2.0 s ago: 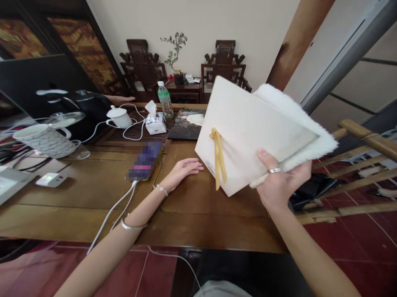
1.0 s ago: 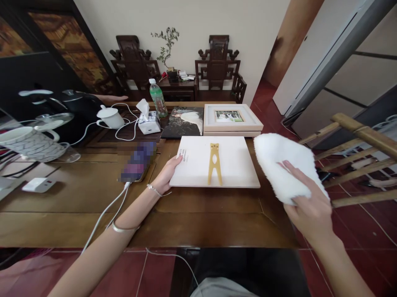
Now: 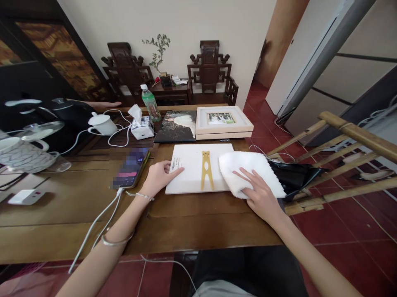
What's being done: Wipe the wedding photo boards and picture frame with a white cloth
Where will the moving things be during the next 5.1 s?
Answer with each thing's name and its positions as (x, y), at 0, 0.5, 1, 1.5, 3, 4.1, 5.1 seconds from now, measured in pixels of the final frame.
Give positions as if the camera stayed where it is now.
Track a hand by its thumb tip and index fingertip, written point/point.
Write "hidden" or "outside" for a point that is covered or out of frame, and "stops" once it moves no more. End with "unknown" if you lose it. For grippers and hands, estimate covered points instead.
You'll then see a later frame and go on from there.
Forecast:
white fluffy cloth: (249, 173) (248, 173) (247, 174) (245, 172) (229, 144) (231, 150) (220, 172)
left hand: (184, 169)/(175, 170) (188, 179)/(177, 163) (189, 179)/(178, 167) (193, 175)/(192, 161) unknown
right hand: (252, 192)/(239, 197) (252, 192)/(237, 196) (252, 193)/(238, 197) (250, 191)/(238, 197) (235, 152)/(219, 152) (233, 162)/(217, 158) (223, 191)/(203, 189)

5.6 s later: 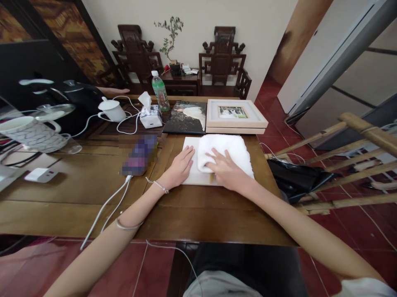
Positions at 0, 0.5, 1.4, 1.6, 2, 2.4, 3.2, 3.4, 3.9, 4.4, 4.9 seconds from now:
white fluffy cloth: (224, 155) (226, 174) (222, 176) (228, 161) (199, 138) (242, 141) (243, 144) (241, 141) (253, 184) (246, 161) (242, 152)
right hand: (220, 170)/(205, 167) (225, 193)/(206, 192) (215, 196)/(204, 197) (223, 172)/(210, 172) (196, 142)/(190, 147) (240, 142)/(229, 142) (245, 157)/(229, 153) (242, 154)/(226, 150) (261, 210)/(244, 215) (254, 178)/(234, 175) (248, 167)/(229, 164)

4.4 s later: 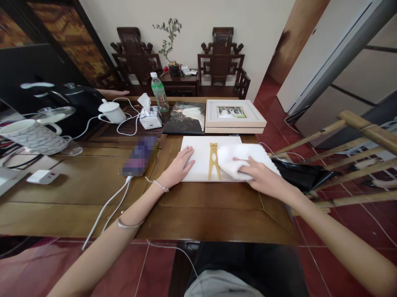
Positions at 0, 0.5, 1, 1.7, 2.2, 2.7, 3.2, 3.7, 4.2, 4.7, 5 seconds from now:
white fluffy cloth: (246, 161) (242, 152) (247, 171) (223, 173) (220, 147) (220, 172) (221, 150) (205, 167) (219, 148) (210, 137) (241, 142)
left hand: (194, 161)/(195, 151) (194, 161)/(195, 151) (194, 161)/(195, 150) (192, 160)/(195, 150) (192, 160)/(195, 150) (191, 159)/(195, 150) (192, 159)/(195, 150) (176, 146)/(185, 138) (192, 160)/(196, 151) stops
right hand: (254, 177)/(233, 174) (248, 167)/(229, 164) (257, 189)/(233, 187) (221, 195)/(203, 194) (218, 162)/(202, 159) (211, 195)/(199, 191) (217, 163)/(201, 161) (195, 188)/(187, 188) (211, 156)/(200, 156) (203, 139)/(198, 143) (243, 144)/(232, 144)

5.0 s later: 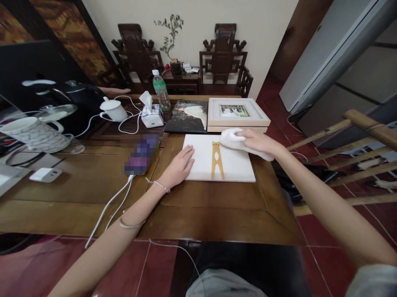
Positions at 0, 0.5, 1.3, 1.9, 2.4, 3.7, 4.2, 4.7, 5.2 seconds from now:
white fluffy cloth: (244, 141) (252, 166) (253, 169) (247, 149) (247, 157) (230, 180) (223, 142) (226, 181) (220, 144)
right hand: (246, 143)/(234, 143) (264, 182)/(248, 186) (264, 185)/(247, 190) (251, 154)/(240, 156) (251, 174)/(236, 173) (229, 202)/(210, 202) (218, 154)/(204, 151) (216, 203)/(202, 198) (212, 158)/(200, 152)

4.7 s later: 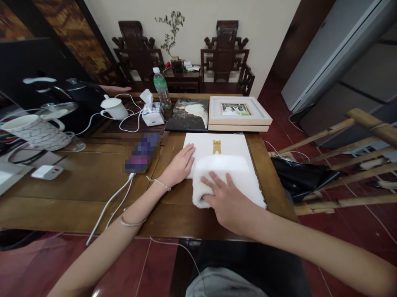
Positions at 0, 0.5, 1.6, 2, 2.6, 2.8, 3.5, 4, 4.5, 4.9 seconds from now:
white fluffy cloth: (226, 180) (221, 143) (210, 139) (216, 136) (255, 172) (253, 165) (247, 143) (250, 173) (234, 140) (230, 172)
right hand: (217, 202)/(202, 197) (212, 156)/(201, 151) (202, 146)/(196, 148) (209, 136)/(204, 139) (267, 190)/(254, 194) (264, 180)/(254, 184) (248, 148)/(239, 150) (269, 188)/(261, 194) (233, 147)/(220, 146) (230, 194)/(210, 192)

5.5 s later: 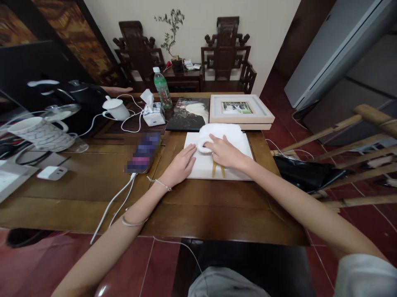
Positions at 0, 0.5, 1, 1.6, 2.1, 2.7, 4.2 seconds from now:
white fluffy cloth: (221, 139) (227, 181) (221, 140) (224, 165) (236, 155) (249, 144) (256, 175)
left hand: (196, 158)/(199, 148) (194, 158)/(197, 147) (193, 150)/(195, 141) (194, 152)/(197, 144) (197, 158)/(199, 149) stops
right hand: (218, 152)/(203, 148) (220, 206)/(202, 202) (211, 153)/(201, 149) (219, 180)/(209, 183) unknown

